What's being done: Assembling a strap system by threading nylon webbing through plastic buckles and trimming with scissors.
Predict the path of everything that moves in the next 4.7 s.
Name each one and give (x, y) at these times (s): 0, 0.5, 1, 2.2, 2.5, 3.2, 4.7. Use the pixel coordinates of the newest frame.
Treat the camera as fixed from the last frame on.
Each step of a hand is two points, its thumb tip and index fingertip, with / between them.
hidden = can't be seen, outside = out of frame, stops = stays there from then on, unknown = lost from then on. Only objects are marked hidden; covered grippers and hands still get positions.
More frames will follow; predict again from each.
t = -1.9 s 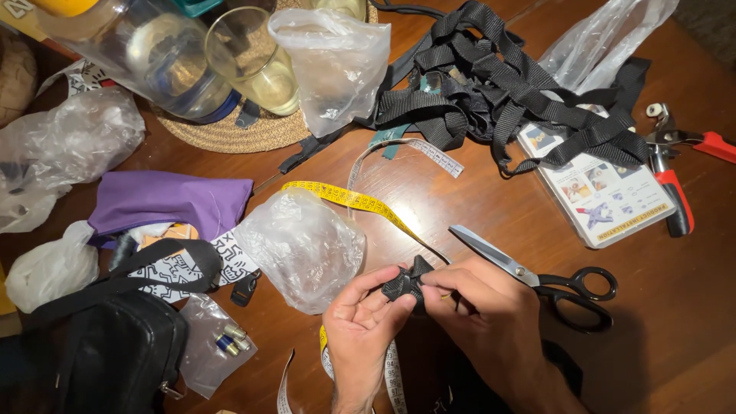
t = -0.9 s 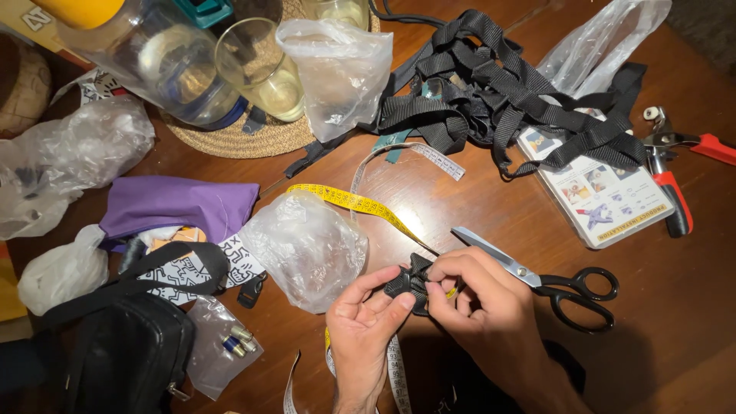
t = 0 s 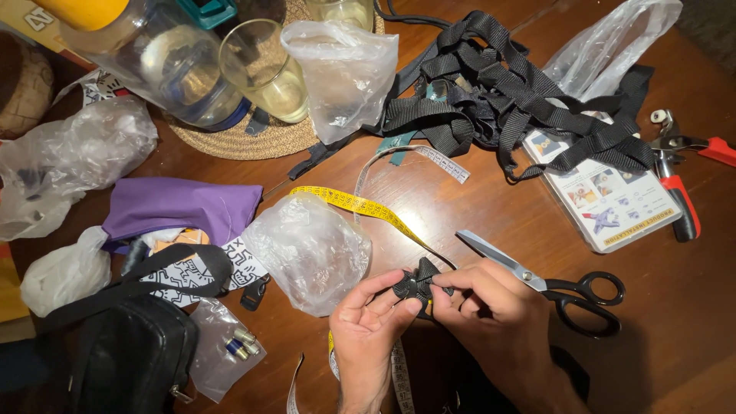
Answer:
left hand: (419, 305)/(401, 276) (418, 305)/(400, 275) (433, 308)/(408, 279) (430, 292)/(408, 272) (436, 293)/(415, 275) (431, 293)/(412, 277) (407, 283)/(404, 267)
right hand: (441, 283)/(438, 290) (435, 281)/(427, 289) (440, 291)/(444, 288) (446, 283)/(450, 269) (448, 280)/(450, 269) (449, 279)/(449, 253) (422, 285)/(426, 284)

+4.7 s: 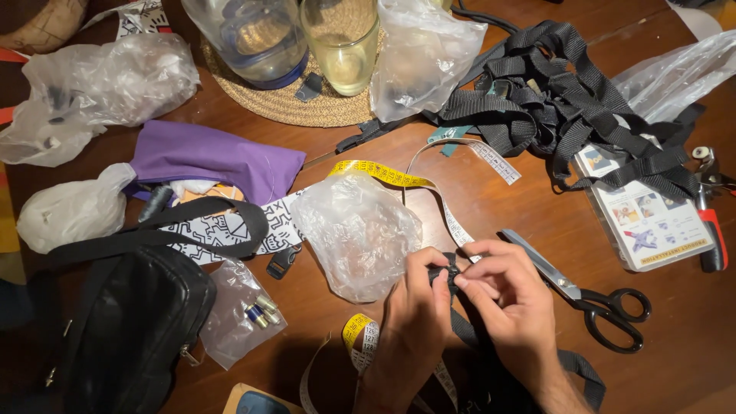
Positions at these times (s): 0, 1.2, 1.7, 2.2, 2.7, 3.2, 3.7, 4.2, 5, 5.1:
black nylon strap with plastic buckle: (449, 276) (438, 279) (441, 277) (439, 279) (436, 279) (437, 282) (437, 285) (449, 289) (457, 285) (458, 286)
left hand: (443, 278)/(442, 261) (441, 279)/(429, 268) (445, 279)/(418, 274) (442, 284)/(417, 282) (441, 284)/(424, 285) (443, 286)/(414, 288) (440, 282)/(408, 288) (454, 299)/(452, 279) (462, 298)/(456, 282) (463, 301)/(459, 284)
right hand: (460, 281)/(465, 280) (450, 272)/(456, 272) (466, 276)/(463, 273) (458, 292)/(455, 276) (450, 281)/(455, 271) (454, 281)/(455, 273) (462, 296)/(456, 283) (467, 288)/(462, 280) (468, 275)/(468, 271) (472, 272)/(469, 269)

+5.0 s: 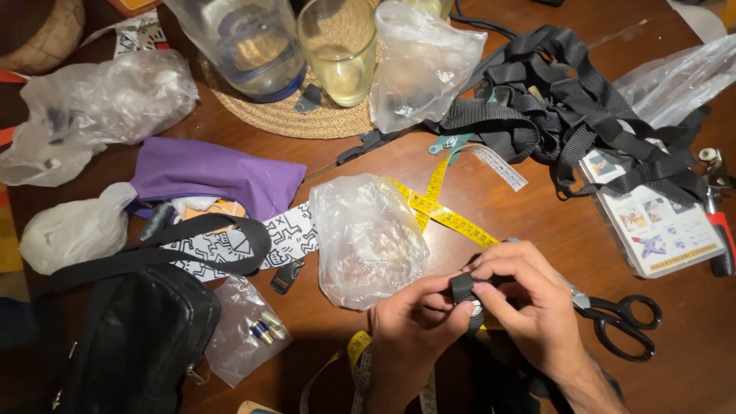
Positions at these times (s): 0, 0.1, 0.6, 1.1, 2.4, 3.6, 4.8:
black nylon strap with plastic buckle: (465, 293) (465, 294) (445, 285) (447, 271) (479, 262) (458, 314) (469, 303)
left hand: (470, 307)/(463, 290) (471, 310)/(466, 293) (443, 288)/(447, 269) (448, 294)/(440, 270) (431, 285)/(440, 286) (452, 302)/(447, 248) (458, 309)/(455, 298)
right hand: (475, 283)/(475, 279) (479, 280)/(476, 277) (468, 315)/(450, 265) (473, 296)/(468, 273) (490, 288)/(496, 262) (476, 346)/(454, 314) (487, 289)/(465, 285)

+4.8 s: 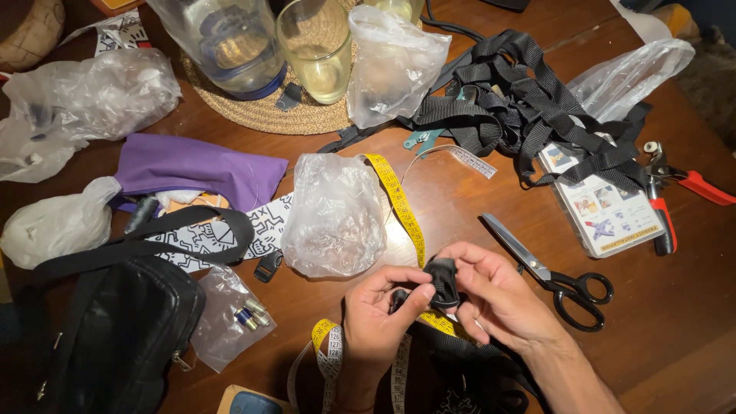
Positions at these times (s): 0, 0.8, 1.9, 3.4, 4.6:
black nylon strap with plastic buckle: (440, 284) (433, 287) (451, 296) (411, 274) (402, 279)
left hand: (430, 289)/(428, 279) (436, 288)/(417, 272) (451, 312)/(455, 302) (404, 276)/(408, 274) (385, 275)/(390, 260)
right hand: (457, 270)/(437, 269) (446, 278)/(431, 287) (464, 287)/(454, 295) (440, 295)/(415, 256) (420, 310)/(413, 294)

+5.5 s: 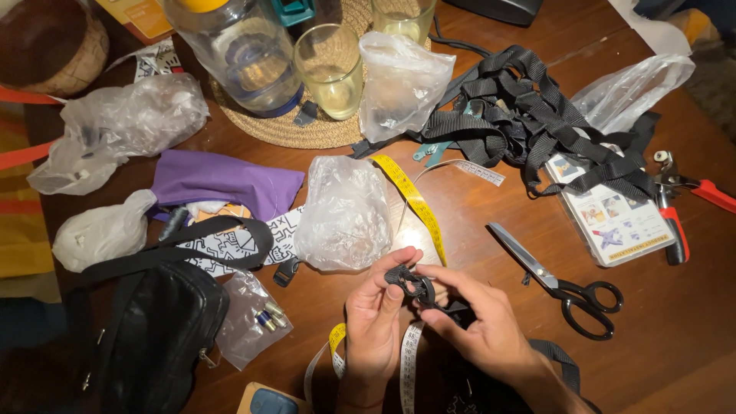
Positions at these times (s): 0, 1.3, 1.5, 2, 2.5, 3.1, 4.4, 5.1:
black nylon strap with plastic buckle: (412, 285) (422, 289) (422, 289) (438, 289) (432, 281) (433, 278) (487, 339) (530, 332)
black-handled scissors: (557, 286) (557, 286) (557, 286) (557, 286) (557, 286) (560, 292) (584, 272) outside
left hand: (396, 287)/(412, 288) (421, 299)/(428, 297) (417, 294)/(427, 288) (434, 288)/(441, 286) (439, 287)/(439, 275) (446, 280)/(444, 296) (513, 331)/(502, 358) (563, 329)/(546, 359)
right hand: (426, 314)/(422, 271) (427, 319)/(421, 288) (424, 321)/(426, 276) (448, 286)/(447, 275) (455, 272)/(449, 271) (569, 334)/(564, 299) (622, 257)/(568, 256) outside

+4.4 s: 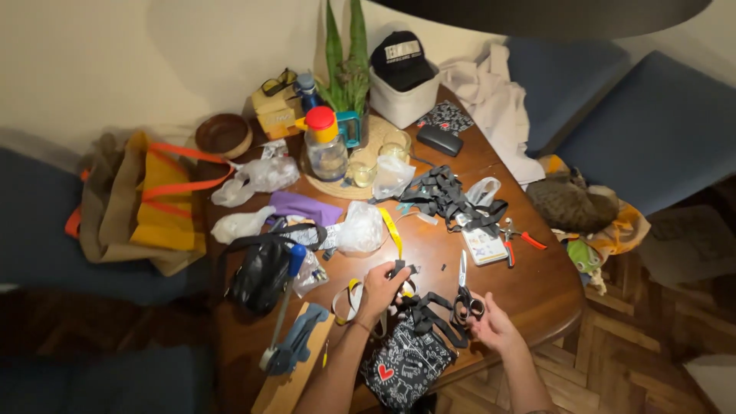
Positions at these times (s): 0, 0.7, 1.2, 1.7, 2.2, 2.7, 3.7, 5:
black nylon strap with plastic buckle: (400, 271) (412, 268) (425, 268) (430, 260) (423, 260) (411, 256) (411, 263) (400, 267)
black-handled scissors: (463, 290) (434, 326) (441, 311) (445, 302) (447, 301) (455, 301) hidden (465, 298)
left hand: (408, 269)/(404, 281) (422, 269)/(416, 278) (436, 271)/(426, 282) (440, 267)/(430, 274) (434, 262)/(431, 268) (412, 257)/(422, 253) (414, 263)/(416, 258) (398, 271)/(393, 270)
right hand: (486, 290)/(463, 287) (436, 354)/(422, 357) (435, 338)/(433, 338) (438, 329)/(441, 333) (439, 321)/(445, 323) (457, 320)/(468, 315) (417, 265)/(420, 268) (413, 267)/(416, 264)

